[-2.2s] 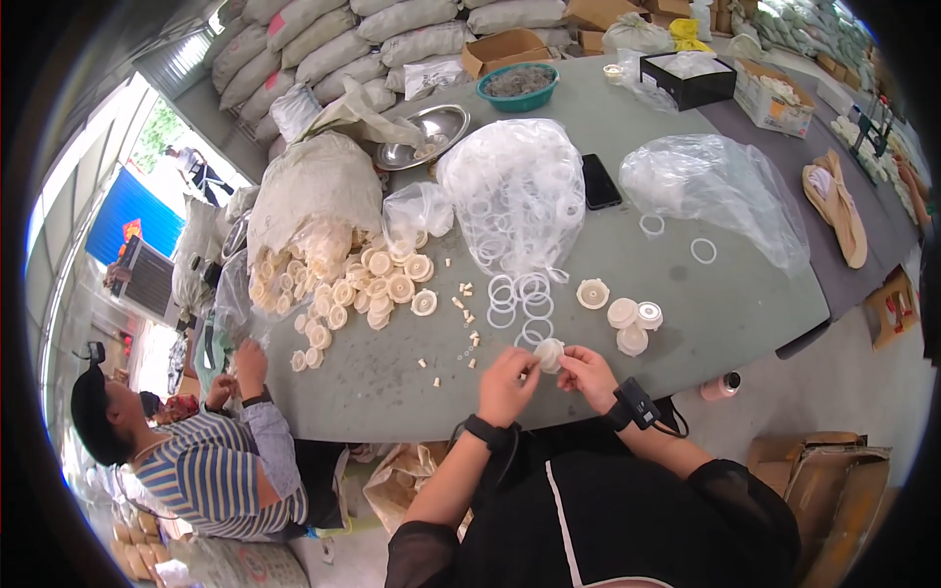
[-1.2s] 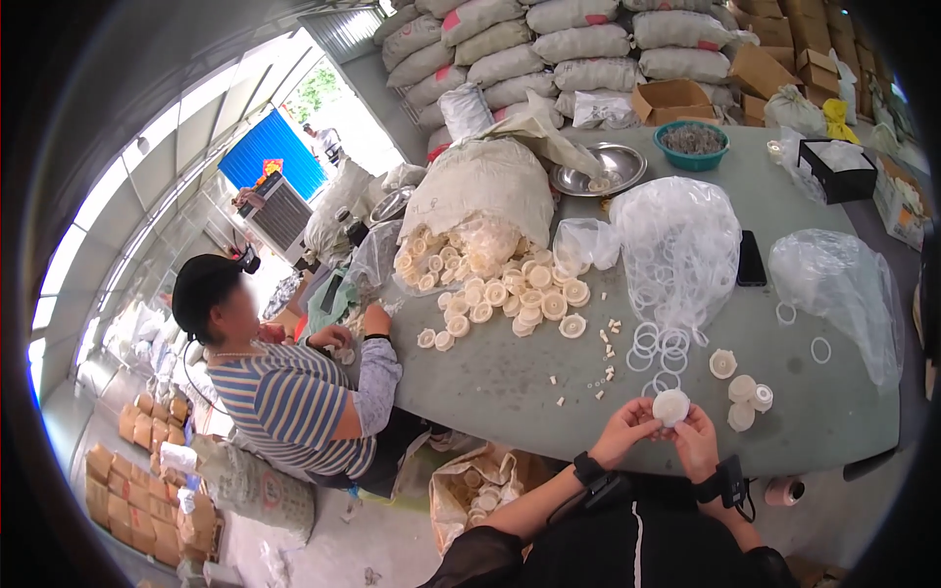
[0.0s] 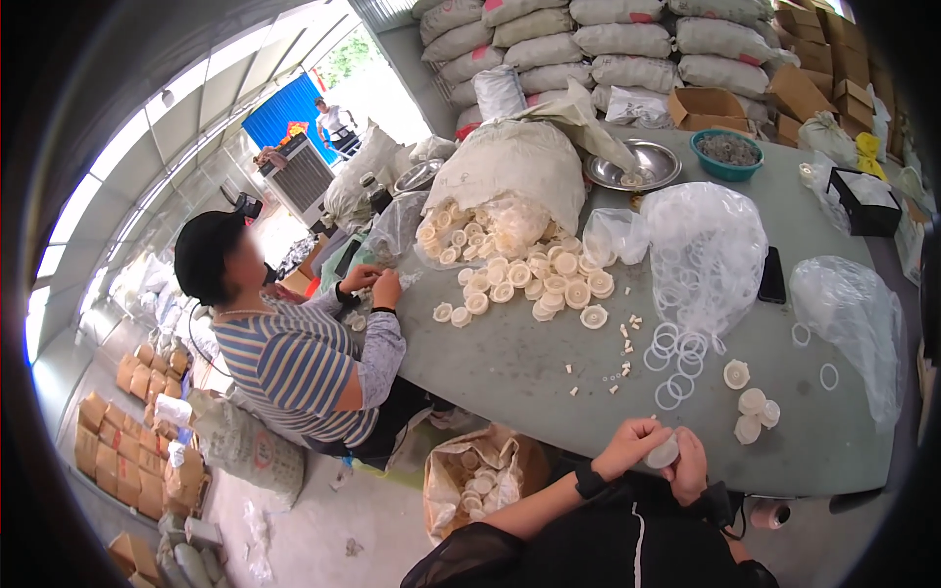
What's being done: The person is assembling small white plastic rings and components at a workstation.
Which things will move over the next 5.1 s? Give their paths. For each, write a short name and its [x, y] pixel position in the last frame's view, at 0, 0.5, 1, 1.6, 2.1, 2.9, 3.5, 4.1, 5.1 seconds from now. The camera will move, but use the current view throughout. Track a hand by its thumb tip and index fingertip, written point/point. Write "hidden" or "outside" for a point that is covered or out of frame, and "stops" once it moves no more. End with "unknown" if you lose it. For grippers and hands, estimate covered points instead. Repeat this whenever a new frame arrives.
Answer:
white plastic cap: [662, 451] [644, 429] [762, 377] [794, 358] stops
white plastic cap: [594, 316] [594, 316] [586, 317] [701, 416] [709, 413] [694, 407] [693, 411] [682, 441] [692, 433]
translucent white ring: [669, 395] [669, 395] [669, 395] [672, 396] [670, 395] [676, 395] [680, 421] [677, 441] [688, 434]
left hand: [662, 428]/[666, 440] [637, 396]/[650, 412] [585, 336]/[584, 326] [674, 405]/[679, 391] [669, 396]/[672, 388] [672, 410]/[675, 394] [669, 415]/[670, 412] [674, 414]/[676, 420] [680, 440]/[687, 410]
right hand: [683, 432]/[672, 439] [656, 446]/[653, 433] [772, 414]/[786, 396] [704, 421]/[703, 414] [724, 417]/[715, 414] [706, 419]/[696, 414] [695, 427]/[694, 421] [698, 426]/[681, 434] [710, 419]/[690, 426]

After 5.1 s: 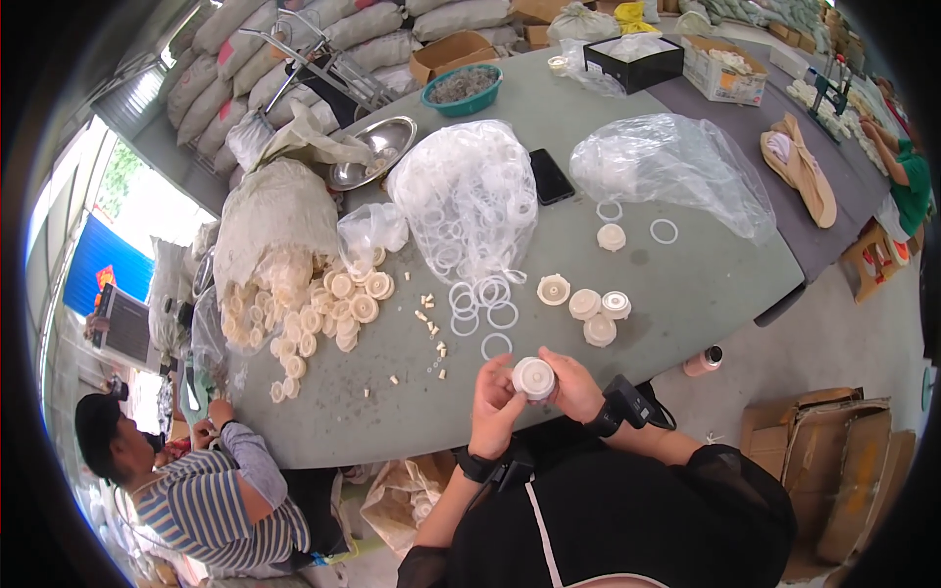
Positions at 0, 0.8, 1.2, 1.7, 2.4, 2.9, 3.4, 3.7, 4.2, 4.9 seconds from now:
white plastic cap: [532, 378] [592, 235] stops
white plastic cap: hidden hidden hidden [388, 336] [528, 357] [531, 349] [503, 378] [503, 361] [506, 366] [520, 385]
translucent white ring: hidden [464, 325] [464, 325] [464, 325] [468, 327] [465, 335] [472, 342] [499, 363] [506, 366] [520, 385]
left hand: [525, 391]/[513, 360] [404, 316]/[383, 289] [396, 311]/[389, 291] [384, 343]/[382, 325] [484, 349]/[484, 337] [475, 342]/[472, 337] [474, 358]/[474, 349] [488, 368]/[483, 361] [482, 372]/[485, 375] [500, 377]/[502, 360]
right hand: [546, 351]/[530, 370] [638, 293]/[639, 282] [637, 296]/[633, 295] [613, 305]/[608, 295] [538, 357]/[534, 355] [550, 343]/[541, 346] [518, 369]/[512, 375] [524, 355]/[515, 360] [521, 372]/[516, 371] [532, 361]/[520, 382]

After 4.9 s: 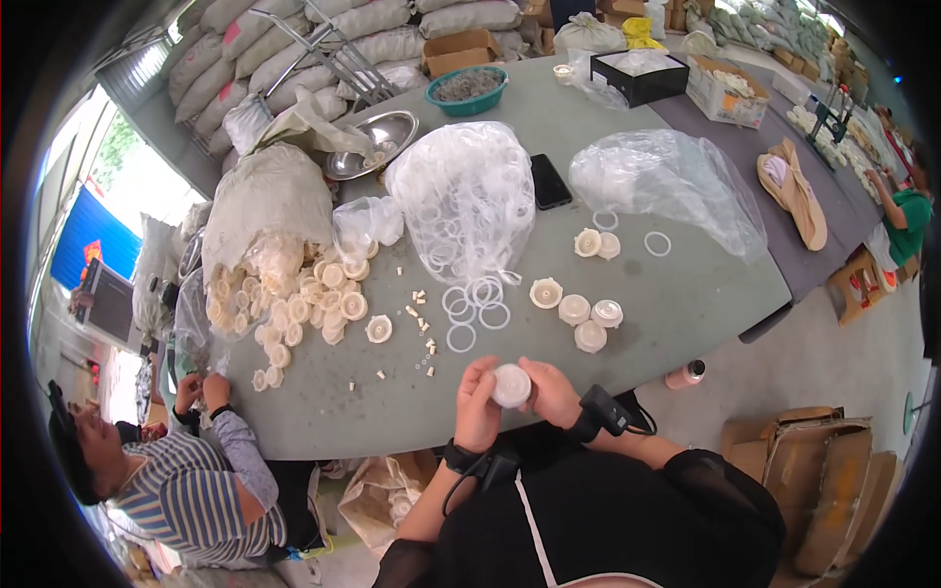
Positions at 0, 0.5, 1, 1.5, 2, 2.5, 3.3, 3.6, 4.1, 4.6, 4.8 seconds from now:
white plastic cap: [510, 385] [504, 357] [610, 288] [597, 265] stops
white plastic cap: [379, 328] [379, 328] [375, 330] [495, 367] [516, 351] [518, 348] [499, 367] [497, 368] [496, 391] [497, 402] [495, 399]
translucent white ring: [510, 385] [504, 357] hidden hidden hidden hidden hidden hidden hidden hidden hidden
translucent white ring: [462, 338] [462, 338] [462, 338] [462, 338] [476, 338] [476, 341] [506, 378] [507, 374] [511, 396] [513, 408] [509, 405]
left hand: [491, 376]/[494, 360] [498, 383]/[483, 350] [383, 341]/[377, 338] [475, 351]/[474, 360] [468, 349]/[460, 340] [451, 350]/[448, 343] [480, 376]/[482, 377] [479, 381]/[480, 380] [476, 383]/[487, 395] [477, 381]/[497, 398] [472, 382]/[498, 393]
right hand: [523, 362]/[510, 383] [524, 366]/[512, 356] [624, 293]/[624, 282] [495, 366]/[489, 357] [523, 343]/[513, 342] [524, 347]/[515, 344] [505, 370]/[493, 368] [507, 374]/[498, 369] [508, 377]/[496, 390] stops

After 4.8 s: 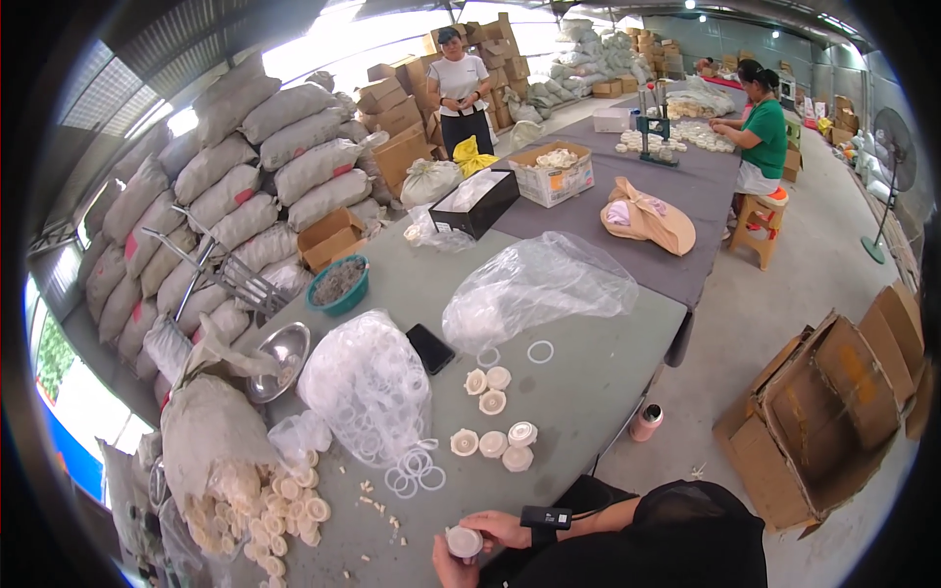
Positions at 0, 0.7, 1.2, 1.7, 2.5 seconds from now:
white plastic cap: [463, 541] [455, 541] [500, 428] [509, 420] [523, 407]
left hand: [438, 536]/[465, 535] [430, 538]/[448, 540] [465, 539]/[463, 532] [397, 552]/[398, 551] [312, 543]/[285, 535]
right hand: [463, 521]/[466, 537] [472, 534]/[464, 541] [486, 427]/[486, 425] [477, 455]/[460, 437] [512, 501]/[510, 499]

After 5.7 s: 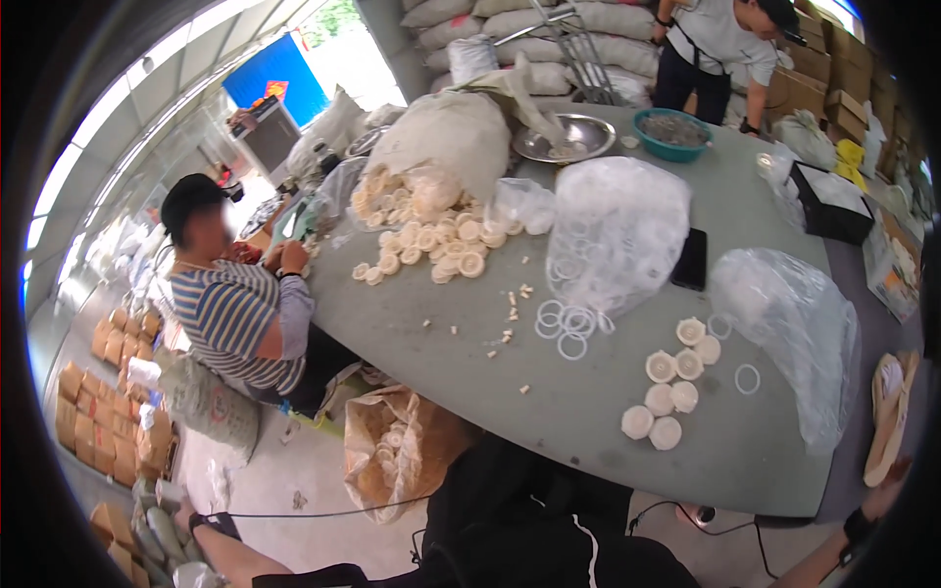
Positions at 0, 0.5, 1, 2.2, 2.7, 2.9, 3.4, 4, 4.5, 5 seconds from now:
small clear plastic bag: [520, 206] [520, 206] [520, 206] [520, 206] [520, 206] [520, 206] [520, 206] [520, 206] [545, 223] [533, 247]
left hand: [229, 499]/[232, 489] [158, 433]/[163, 423] [226, 387]/[224, 365] [563, 382]/[570, 374] [520, 415]/[516, 416] [461, 452]/[451, 456] [359, 446]/[363, 449] [476, 211]/[479, 208] [529, 225]/[530, 214] [493, 279]/[501, 265]

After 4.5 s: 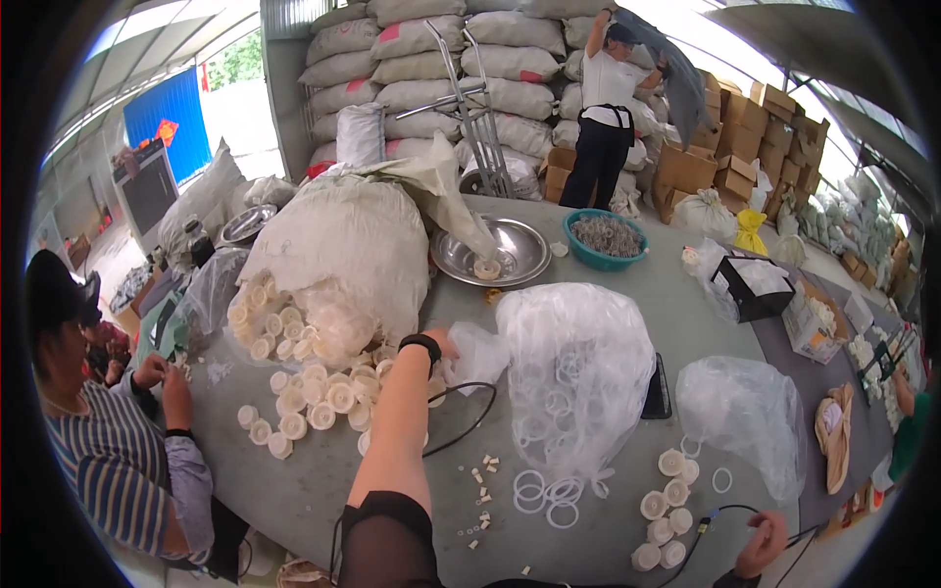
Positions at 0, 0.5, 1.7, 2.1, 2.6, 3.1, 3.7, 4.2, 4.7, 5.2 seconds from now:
white plastic cap: hidden [453, 460] [465, 496] [459, 504] [539, 538] [596, 559] [597, 564] [590, 557] [592, 550] [573, 557]
translucent white ring: [562, 513] [562, 513] [562, 513] [562, 513] [562, 513] [562, 513] [547, 510] [543, 512] [573, 545] [568, 556]
small clear plastic bag: [475, 354] [486, 402] [506, 413] stops
left hand: [457, 359]/[454, 341] [441, 445]/[444, 423] [460, 491]/[472, 470] [456, 497]/[458, 488] [521, 546]/[514, 542] [552, 535]/[565, 507] [534, 526]/[541, 521] [535, 521]/[532, 515] [554, 546]/[557, 546] [553, 559]/[552, 557]
right hand: [767, 522]/[760, 519] [744, 517]/[737, 514] [629, 575]/[618, 574] [619, 581]/[607, 580] [586, 565]/[563, 568] [613, 551]/[598, 546] [613, 550]/[595, 549] [609, 553]/[594, 543] [608, 549]/[595, 543] [598, 554]/[581, 552]

